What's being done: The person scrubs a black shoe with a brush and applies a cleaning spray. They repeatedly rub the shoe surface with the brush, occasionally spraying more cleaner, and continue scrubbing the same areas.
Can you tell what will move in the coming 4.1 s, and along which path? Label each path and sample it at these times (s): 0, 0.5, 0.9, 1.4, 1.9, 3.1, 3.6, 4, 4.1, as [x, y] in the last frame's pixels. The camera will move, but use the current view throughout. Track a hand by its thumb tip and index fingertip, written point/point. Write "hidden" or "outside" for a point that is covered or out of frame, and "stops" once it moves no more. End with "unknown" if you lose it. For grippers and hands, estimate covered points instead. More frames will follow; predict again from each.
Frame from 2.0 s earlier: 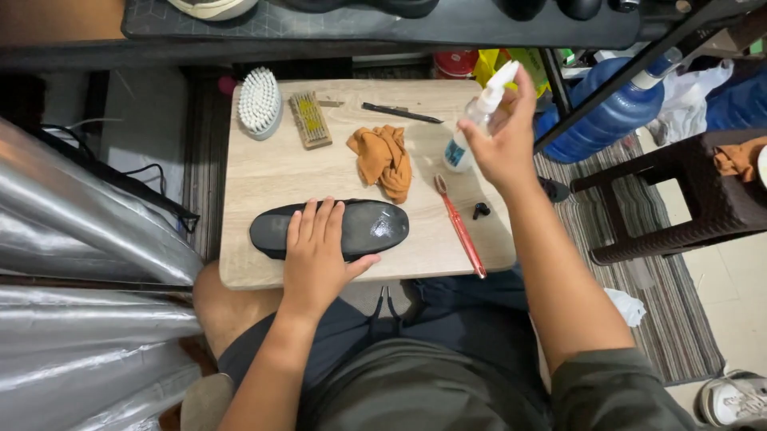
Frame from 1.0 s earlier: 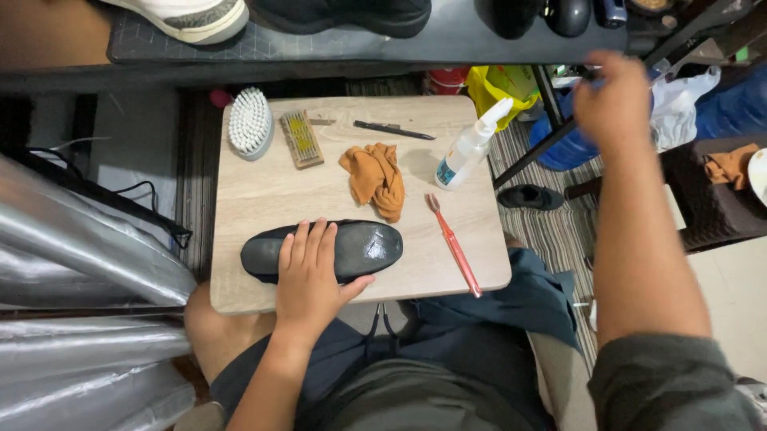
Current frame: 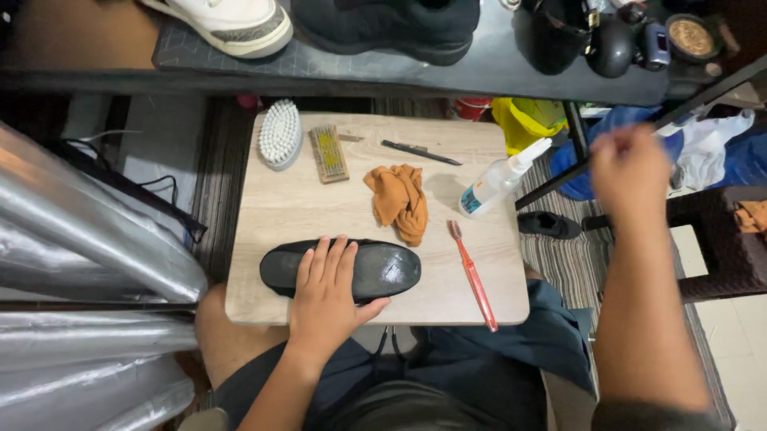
red toothbrush: [472, 275] [457, 264] [448, 275] [447, 280] [452, 219] [448, 241] stops
wooden scrub brush: [330, 153] [330, 153] [330, 153] [330, 153] [330, 153] [330, 153] [327, 148] [451, 281] [452, 307]
black shoe: [340, 268] [340, 268] [333, 277] [332, 281] [330, 279] [327, 283] [335, 282] stops
right hand: [605, 141]/[611, 143] [479, 287]/[483, 276] [464, 290]/[456, 276] [457, 284]/[451, 277] [463, 238]/[462, 218] [270, 166]/[249, 147] [321, 167]/[344, 128] [452, 294]/[440, 245] [456, 315]/[453, 256]

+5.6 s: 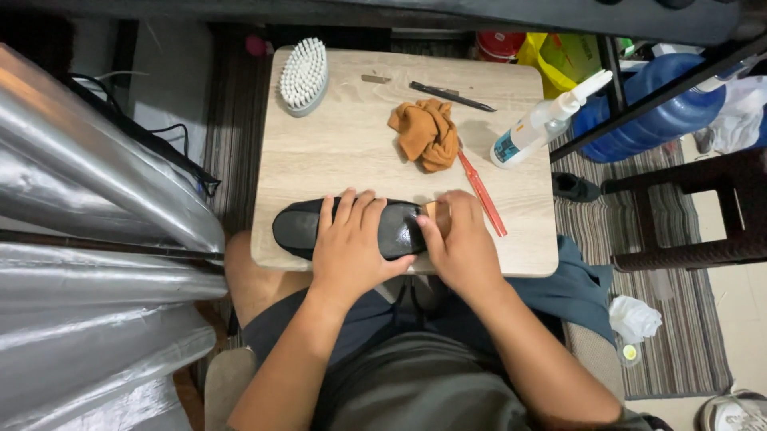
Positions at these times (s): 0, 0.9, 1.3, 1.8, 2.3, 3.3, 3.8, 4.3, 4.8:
wooden scrub brush: [434, 215] [459, 242] [438, 233] [424, 225] [419, 222] [401, 209] [441, 242] [400, 207] [430, 233]
left hand: [410, 260]/[382, 202] [406, 271]/[391, 206] stops
right hand: [419, 221]/[442, 197] [449, 263]/[448, 229] [434, 254]/[441, 213] [423, 244]/[421, 207] [418, 240]/[419, 202] [401, 227]/[397, 189] [443, 263]/[442, 226] [402, 227]/[400, 188] [431, 252]/[429, 214]

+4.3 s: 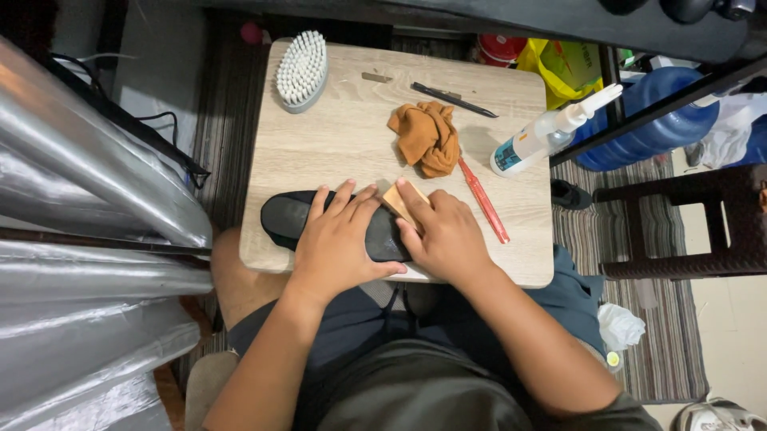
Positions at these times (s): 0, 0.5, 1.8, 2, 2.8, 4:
wooden scrub brush: [401, 204] [431, 231] [408, 215] [435, 241] [428, 233] [404, 208]
right hand: [402, 224]/[401, 184] [429, 250]/[429, 212] [409, 235]/[409, 197] [434, 261]/[434, 221] [427, 253]/[428, 214] [400, 228]/[402, 188]

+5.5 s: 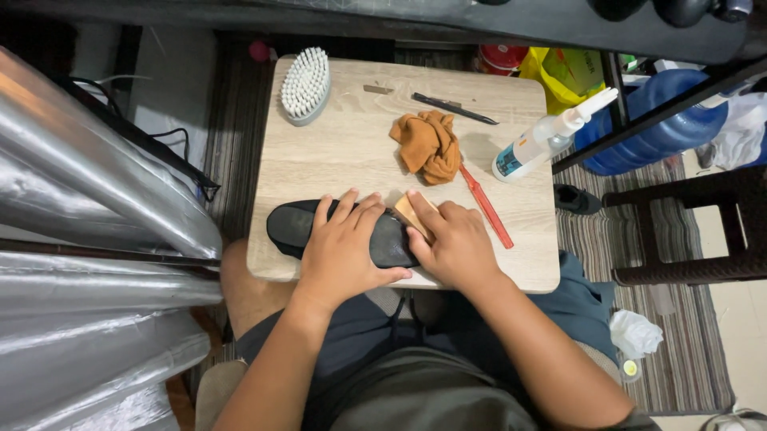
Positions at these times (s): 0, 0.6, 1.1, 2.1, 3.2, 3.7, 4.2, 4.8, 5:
wooden scrub brush: [413, 214] [437, 248] [419, 219] [423, 235] [436, 255] [409, 227] [431, 259] [420, 239] [439, 252]
right hand: [411, 232]/[412, 195] [436, 265]/[439, 227] [416, 236]/[420, 198] [423, 255]/[428, 215] [435, 277]/[441, 231] [408, 246]/[411, 207] [430, 281]/[436, 237] [423, 262]/[424, 223] [439, 272]/[440, 234]

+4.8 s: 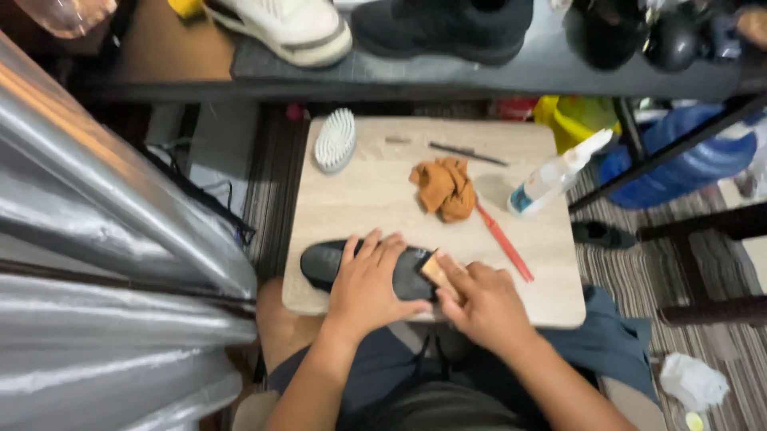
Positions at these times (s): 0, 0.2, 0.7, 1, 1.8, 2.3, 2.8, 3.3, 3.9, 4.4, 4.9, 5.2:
wooden scrub brush: [437, 274] [456, 287] [433, 262] [467, 280] [458, 291] [422, 243] [465, 289] [416, 244] [494, 293] [467, 298] [453, 273] [457, 249]
black shoe: [374, 271] [375, 270] [372, 267] [372, 268] [369, 268] [367, 270] [368, 272] [367, 271] [370, 274] [380, 289] stops
left hand: [427, 311]/[403, 245] [427, 311]/[403, 244] [425, 308]/[400, 243] [423, 309]/[400, 244] [421, 311]/[400, 246] [421, 311]/[399, 246] [421, 313]/[398, 248] [420, 310]/[396, 248] [428, 305]/[397, 246] [441, 303]/[393, 250] [436, 324]/[404, 254] [437, 312]/[401, 253]
right hand: [442, 296]/[440, 259] [458, 307]/[457, 269] [433, 279]/[432, 244] [470, 299]/[468, 262] [458, 310]/[459, 271] [420, 258]/[422, 226] [465, 305]/[466, 268] [415, 261]/[415, 227] [494, 309]/[500, 264] [464, 307]/[476, 263] [445, 284]/[459, 249] [448, 264]/[464, 236]

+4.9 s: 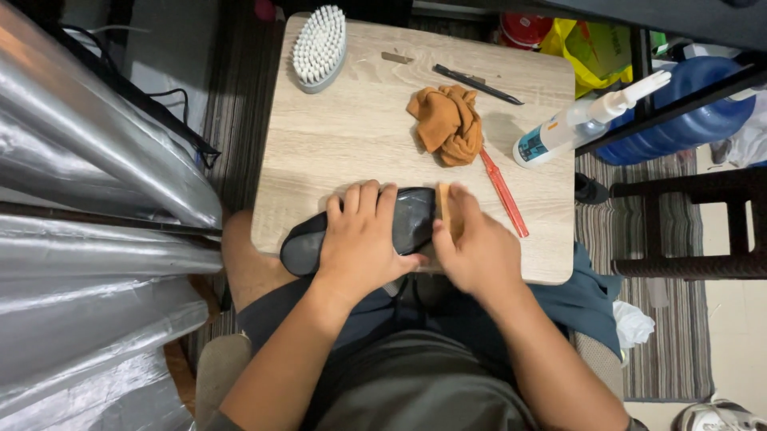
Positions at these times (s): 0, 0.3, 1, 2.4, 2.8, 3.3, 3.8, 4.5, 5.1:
wooden scrub brush: [445, 213] [452, 187] [447, 179] [426, 223] [440, 177] [434, 192] [429, 212] [435, 174] [424, 171]
left hand: [421, 265]/[394, 189] [424, 253]/[390, 187] [423, 251]/[390, 187] [397, 240]/[394, 186] [418, 250]/[391, 187] stops
right hand: [435, 224]/[453, 187] [441, 203]/[460, 173] [437, 193]/[461, 168] [418, 243]/[444, 198] [428, 194]/[452, 160] [421, 209]/[446, 174] [416, 233]/[444, 191] [420, 190]/[445, 156] [411, 186]/[436, 153]

